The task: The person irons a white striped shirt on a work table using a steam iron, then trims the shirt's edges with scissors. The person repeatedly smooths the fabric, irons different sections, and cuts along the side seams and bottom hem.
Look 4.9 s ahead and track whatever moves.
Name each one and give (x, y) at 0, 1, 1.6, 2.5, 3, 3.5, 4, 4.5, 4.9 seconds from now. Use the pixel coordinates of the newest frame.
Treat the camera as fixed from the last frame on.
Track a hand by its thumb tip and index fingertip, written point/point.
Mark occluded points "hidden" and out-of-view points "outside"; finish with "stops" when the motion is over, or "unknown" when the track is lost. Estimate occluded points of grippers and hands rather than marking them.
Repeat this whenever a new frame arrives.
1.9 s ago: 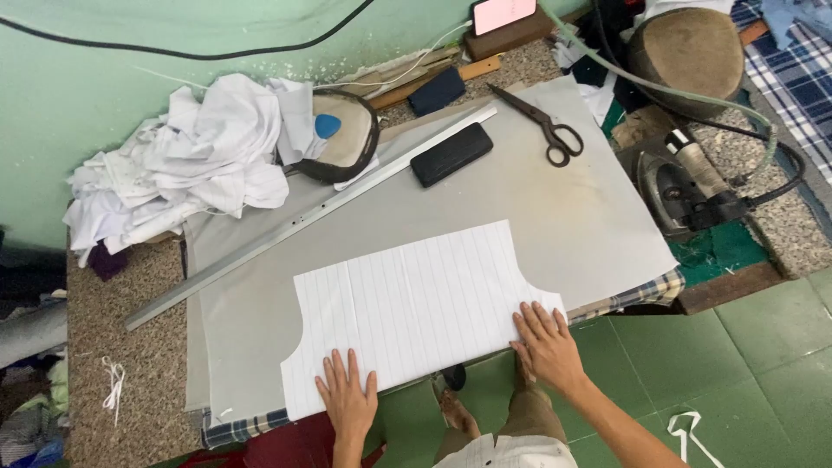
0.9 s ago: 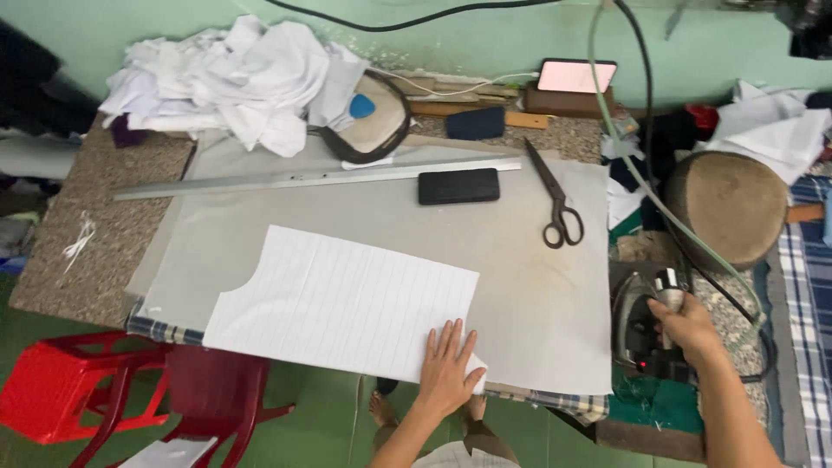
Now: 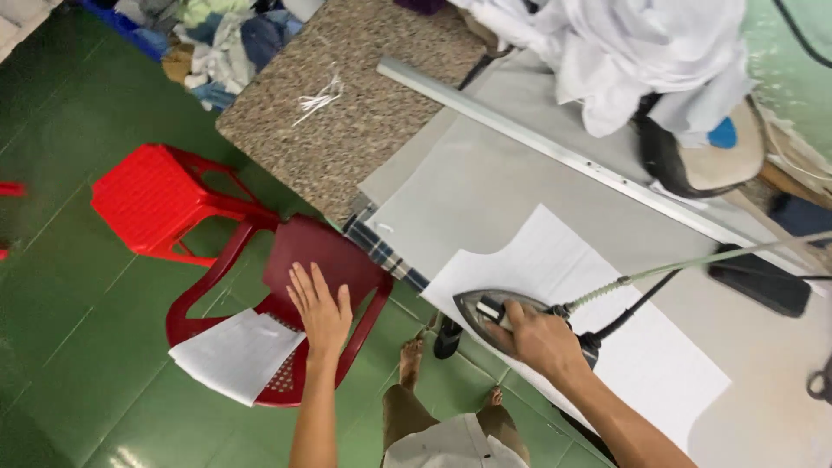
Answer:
steam iron: (517, 328) (653, 409) (702, 375) (624, 271) (630, 273) (588, 238) (581, 246) (673, 367) (729, 394)
left hand: (344, 286)/(314, 264) (537, 309)/(531, 272) (601, 312)/(595, 275) (551, 231)/(543, 201) (545, 227)/(544, 204) (492, 206)/(489, 180) (444, 217)/(426, 186) (639, 291)/(656, 256) (733, 300)/(765, 275)
right hand: (492, 330)/(510, 307) (651, 385)/(665, 397) (698, 359)/(707, 349) (616, 256)/(628, 250) (620, 258)/(632, 252) (566, 224)/(586, 221) (577, 199)/(583, 224) (691, 331)/(693, 351) (736, 374)/(756, 382)

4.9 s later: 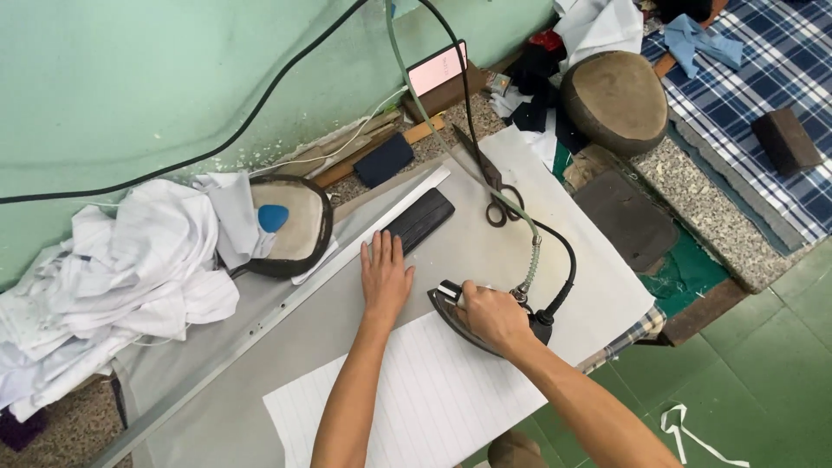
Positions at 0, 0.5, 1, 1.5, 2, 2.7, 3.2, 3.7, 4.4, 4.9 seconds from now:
steam iron: (481, 320) (490, 303) (450, 382) outside outside (375, 385) (449, 370) (494, 412) (388, 364) (396, 347)
black rectangular block: (416, 222) (406, 244) outside outside outside (296, 429) (270, 416) stops
left hand: (412, 267)/(396, 238) (416, 268)/(407, 238) outside outside outside (306, 454)/(290, 435) (433, 467)/(427, 461) (600, 391)/(599, 387) (501, 291)/(474, 304) (500, 294)/(475, 301)
right hand: (459, 315)/(472, 301) (470, 304)/(478, 287) (428, 407)/(429, 378) outside outside (340, 375)/(368, 359) (421, 394)/(420, 359) (507, 465)/(471, 439) (369, 398)/(361, 372) (379, 384)/(375, 352)

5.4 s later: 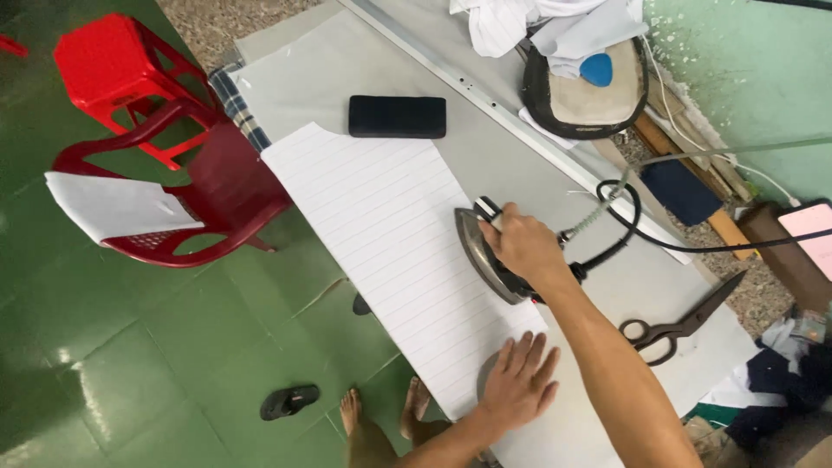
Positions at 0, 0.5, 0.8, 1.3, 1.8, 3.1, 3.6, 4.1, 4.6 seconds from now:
white striped shirt panel: (406, 263) (406, 263) (406, 263) (406, 263) (406, 263) (406, 263) (406, 263) (406, 263) (412, 238)
steam iron: (504, 254) (488, 235) (401, 203) (446, 255) (521, 416) (608, 409) (611, 418) stops
black rectangular block: (397, 117) (397, 117) (406, 99) (383, 62) (440, 176) (554, 201) (447, 110) (345, 55) (345, 55)
left hand: (559, 384)/(556, 348) (369, 239)/(364, 214) (402, 124)/(424, 111) (379, 85)/(393, 57) (425, 194)/(452, 168) (590, 260)/(621, 239) (458, 135)/(486, 131) (385, 83)/(401, 73) (380, 109)/(375, 108)
right hand: (482, 224)/(508, 227) (465, 198)/(493, 204) (356, 163)/(389, 169) (454, 201)/(462, 228) (518, 385)/(545, 400) (630, 390)/(662, 389) (629, 452)/(662, 444) (506, 299)/(544, 298) (489, 325)/(486, 328)

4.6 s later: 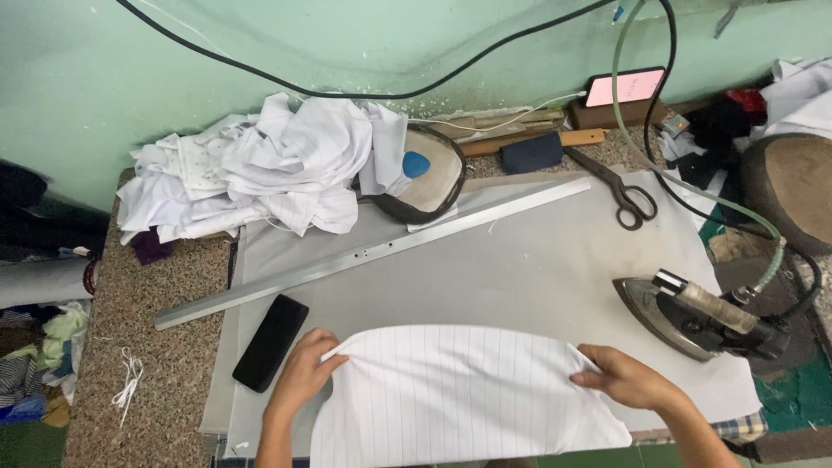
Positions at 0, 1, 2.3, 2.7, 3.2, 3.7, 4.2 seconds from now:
white striped shirt panel: (462, 390) (465, 270) (459, 283) stops
steam iron: (692, 319) (692, 319) (692, 319) (692, 319) (694, 314) (700, 324) (531, 411)
left hand: (345, 355)/(339, 356) (372, 359)/(342, 357) (367, 334)/(339, 316) (402, 363)/(382, 332) (620, 376)/(582, 336) (589, 407)/(564, 367) (431, 386)/(411, 357)
right hand: (572, 376)/(571, 377) (575, 361)/(588, 332) (546, 323)/(569, 300) (579, 368)/(594, 344) (747, 348)/(731, 316) (689, 306)/(687, 281) (504, 412)/(515, 382)

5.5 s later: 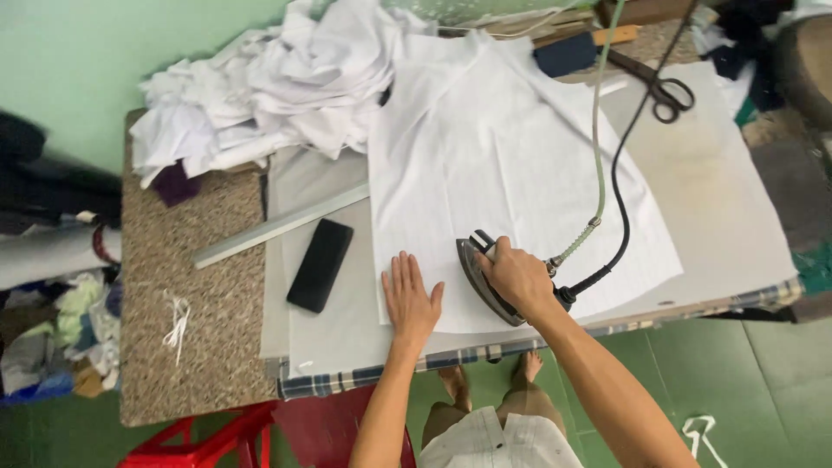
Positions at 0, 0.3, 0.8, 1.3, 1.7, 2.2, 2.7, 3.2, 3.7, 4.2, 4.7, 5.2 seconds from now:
white striped shirt panel: (501, 189) (501, 189) (501, 189) (501, 189) (501, 189) (509, 221) stops
steam iron: (504, 279) (578, 274) (719, 249) (755, 218) (761, 220) (761, 220) (761, 220) (761, 220) (761, 220) (757, 216) (756, 232) (528, 333)
left hand: (441, 283)/(412, 258) (444, 285)/(415, 261) (440, 284)/(412, 257) (457, 299)/(426, 276) (458, 275)/(427, 256) (460, 314)/(431, 295) (424, 234)/(400, 221) (429, 214)/(408, 198) (521, 282)/(506, 249) (669, 294)/(637, 256) (561, 310)/(534, 281) (368, 292)/(336, 273)
right hand: (477, 259)/(501, 262) (560, 245)/(582, 254) (710, 209)/(727, 226) (757, 247)/(787, 208) (680, 240)/(705, 210) (612, 301)/(614, 271) (604, 174)/(610, 151) (584, 175)/(593, 153) (653, 297)/(666, 272) (771, 245)/(808, 214) (762, 207)/(764, 199) (501, 337)/(502, 312)

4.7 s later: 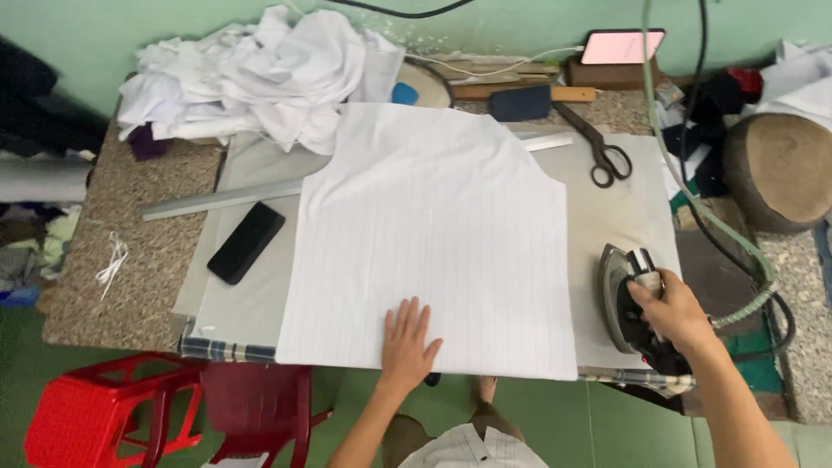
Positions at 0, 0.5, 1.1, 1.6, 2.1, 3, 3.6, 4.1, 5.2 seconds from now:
steam iron: (641, 309) (403, 352) (327, 279) (320, 219) (378, 259) (450, 289) (398, 221) (524, 228) (321, 299)
black rectangular block: (246, 243) (246, 243) (211, 306) (264, 299) (253, 311) (305, 260) (245, 272) (348, 249) (221, 296)
left hand: (442, 339)/(426, 305) (275, 278)/(247, 254) (234, 326)/(206, 304) (300, 335)/(288, 310) (256, 418)/(262, 412) (322, 264)/(310, 241) (262, 270)/(244, 251) (359, 259)/(357, 232) (223, 298)/(215, 285)
right hand: (632, 284)/(645, 278) (364, 347)/(377, 325) (277, 282)/(300, 265) (275, 217)/(297, 200) (336, 234)/(363, 234) (414, 273)/(439, 265) (369, 178)/(395, 197) (517, 178)/(535, 201) (264, 294)/(296, 292)

